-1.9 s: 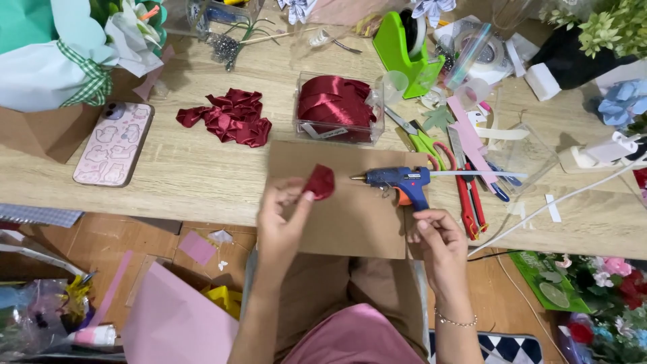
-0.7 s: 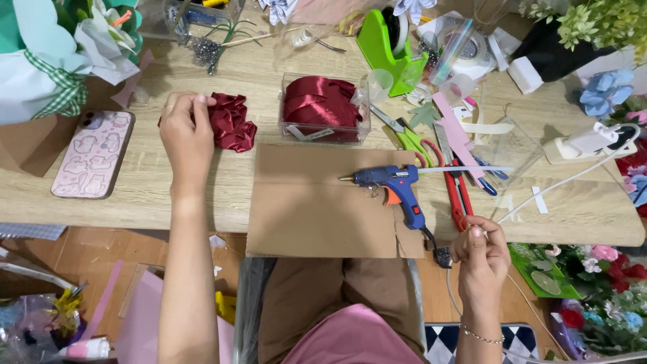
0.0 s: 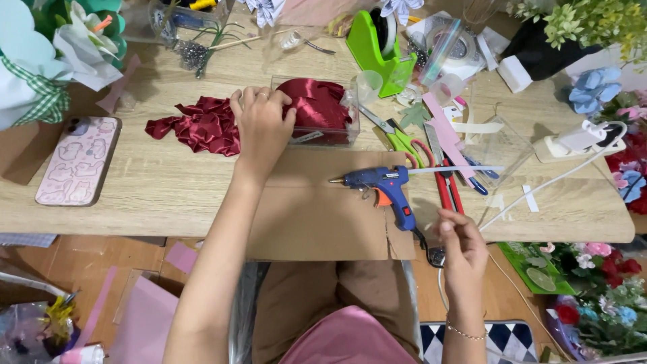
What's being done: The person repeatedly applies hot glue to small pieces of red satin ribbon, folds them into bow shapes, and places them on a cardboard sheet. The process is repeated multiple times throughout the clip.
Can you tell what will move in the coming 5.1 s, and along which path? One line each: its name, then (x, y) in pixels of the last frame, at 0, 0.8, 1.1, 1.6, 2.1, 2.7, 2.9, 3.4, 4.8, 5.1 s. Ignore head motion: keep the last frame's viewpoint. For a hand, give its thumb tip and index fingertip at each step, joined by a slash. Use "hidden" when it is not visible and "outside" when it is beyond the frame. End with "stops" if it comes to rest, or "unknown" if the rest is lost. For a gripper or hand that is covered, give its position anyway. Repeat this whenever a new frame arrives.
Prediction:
blue hot glue gun: (384, 183) (420, 182) (420, 182) (438, 184) (464, 194) (414, 211) (409, 211) (398, 209) (374, 203) (387, 201)
brown cardboard sheet: (329, 204) (355, 191) (340, 201) stops
red satin ribbon piece: hidden (319, 157) (333, 204) (340, 210) (342, 213) (337, 209) (332, 213) stops
left hand: (291, 107)/(286, 104) (308, 148)/(309, 146) (323, 194)/(326, 193) (330, 203)/(331, 202) (342, 212)/(332, 211) (327, 211)/(327, 211) (320, 210)/(320, 211) (327, 223)/(325, 217) stops
right hand: (444, 224)/(440, 212) (427, 214)/(441, 192) (426, 215)/(433, 194) (455, 226)/(438, 211) (449, 228)/(436, 206) (419, 254)/(395, 232) (408, 252)/(389, 227) (376, 230)/(383, 250) (371, 222)/(371, 218) (389, 222)/(392, 218)

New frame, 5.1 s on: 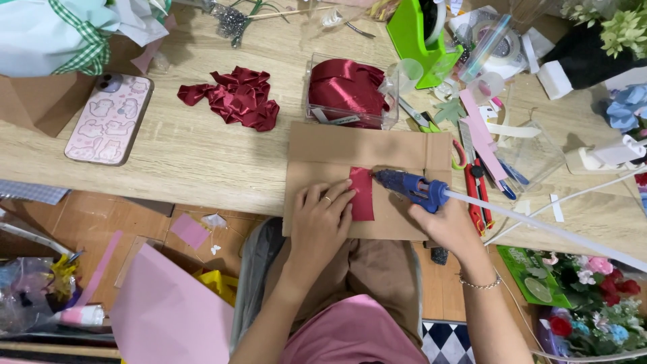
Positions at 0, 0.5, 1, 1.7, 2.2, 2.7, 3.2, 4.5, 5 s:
blue hot glue gun: (414, 188) (417, 189) (415, 220) (405, 235) (420, 232) (425, 235) (442, 218) (411, 166) (415, 168)
right hand: (415, 209)/(417, 206) (414, 212)/(417, 210) (413, 239)/(419, 241) (405, 255)/(408, 262) (410, 247)/(419, 256) (423, 253)/(424, 259) (432, 239)/(436, 236) (412, 194)/(442, 162) (446, 259)/(443, 234)

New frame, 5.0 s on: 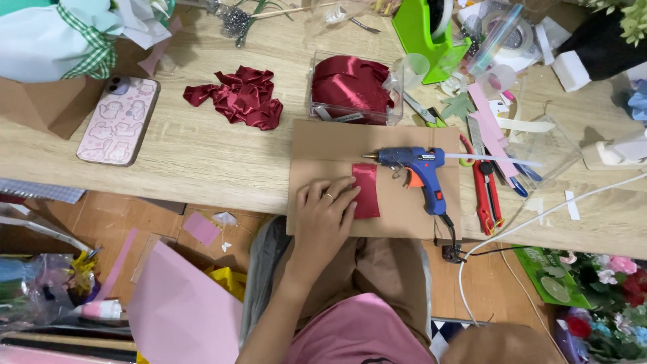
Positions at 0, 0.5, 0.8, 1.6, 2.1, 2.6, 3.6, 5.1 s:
red satin ribbon piece: (366, 190) (369, 194) (366, 203) (368, 216) (366, 220) (375, 217) (384, 205) (378, 193)
left hand: (355, 200)/(360, 190) (352, 204)/(361, 194) (331, 224)/(358, 200) (337, 233)/(361, 222) (336, 238)/(361, 223) (369, 212)/(356, 194) (375, 193)/(380, 191) (375, 166)/(380, 168)
right hand: (451, 257)/(448, 231) outside (393, 261)/(385, 256) (385, 206)/(381, 197) (377, 210)/(377, 215) (388, 208)/(385, 208) (393, 185)/(391, 193) (382, 181)/(385, 162)

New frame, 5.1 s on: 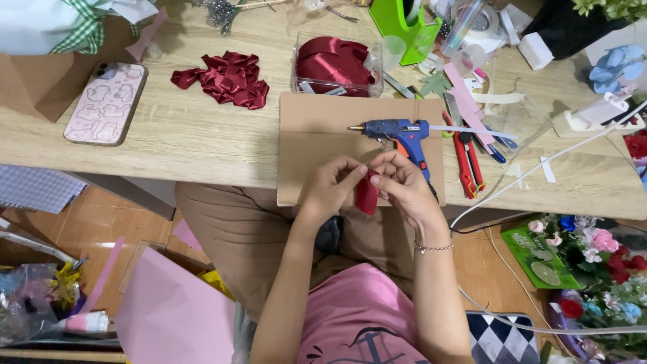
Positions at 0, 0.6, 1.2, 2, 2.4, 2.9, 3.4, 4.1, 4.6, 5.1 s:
red satin ribbon piece: (367, 193) (391, 219) (405, 187) (396, 197) (392, 205) (398, 209) (396, 218) (385, 212) (361, 176) hidden
left hand: (363, 167)/(367, 170) (381, 193)/(382, 194) (377, 194)/(378, 193) (390, 199)/(394, 196) (390, 202)/(390, 195) (399, 208)/(397, 206) (398, 209)/(400, 202) (399, 211)/(397, 201) (342, 181)/(338, 175) (225, 57)/(229, 66)
right hand: (370, 181)/(372, 164) (404, 194)/(384, 169) (388, 207)/(392, 185) (405, 191)/(419, 193) (402, 198)/(396, 192) (409, 200)/(414, 192) (407, 202)/(400, 201) (407, 198)/(404, 198) (436, 186)/(428, 183) (458, 181)/(448, 176)

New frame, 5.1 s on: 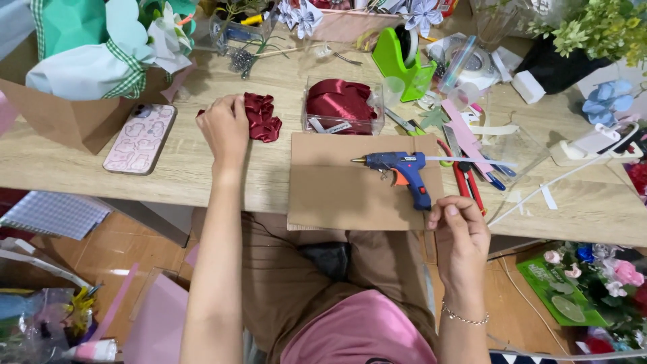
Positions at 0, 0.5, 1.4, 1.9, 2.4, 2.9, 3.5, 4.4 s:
blue hot glue gun: (402, 166) (401, 163) (427, 155) (494, 173) (411, 189) (387, 185) (385, 185) (400, 186)
red satin ribbon piece: hidden hidden hidden (358, 184) (359, 201) stops
left hand: (241, 97)/(243, 105) (326, 100)/(326, 100) (331, 87)/(327, 84) (349, 176)/(343, 174) (351, 207)/(354, 195) (349, 209)/(351, 197) (342, 213)/(349, 201) (342, 213)/(349, 203)
right hand: (450, 206)/(442, 201) (428, 196)/(432, 187) (425, 186)/(443, 176) (487, 188)/(474, 202) (403, 208)/(405, 206) (379, 192)/(384, 181) (377, 199)/(383, 189) (394, 203)/(398, 195)

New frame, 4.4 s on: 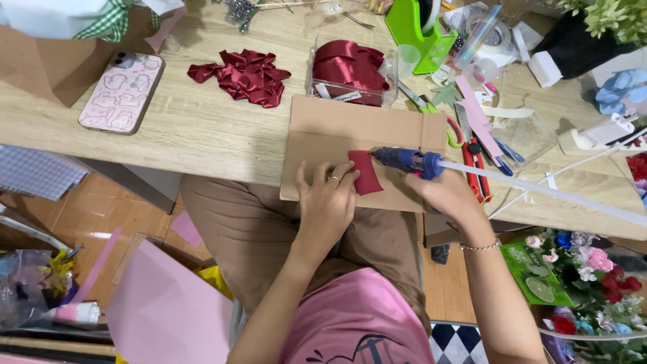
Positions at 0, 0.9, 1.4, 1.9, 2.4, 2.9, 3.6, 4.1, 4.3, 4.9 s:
blue hot glue gun: (412, 162) (413, 208) (424, 205) (430, 207) (457, 154) (426, 131) (426, 139) stops
red satin ribbon piece: (365, 172) (363, 174) (363, 174) (363, 174) (363, 175) (365, 173) (367, 180) (379, 215) (382, 223) (390, 226)
left hand: (347, 187)/(356, 176) (356, 186)/(356, 175) (356, 186)/(355, 176) (356, 186)/(355, 176) (356, 186)/(356, 176) (358, 187)/(357, 178) (350, 196)/(362, 184) (377, 211)/(368, 198) (373, 215)/(374, 212) (380, 220)/(381, 221)
right hand: (404, 180)/(407, 171) (410, 224)/(419, 231) (423, 224)/(425, 225) (423, 224)/(419, 219) (441, 174)/(440, 168) (428, 149)/(442, 140) (373, 175)/(373, 170) (385, 203)/(390, 201) (388, 211)/(392, 207) (390, 214)/(389, 213)

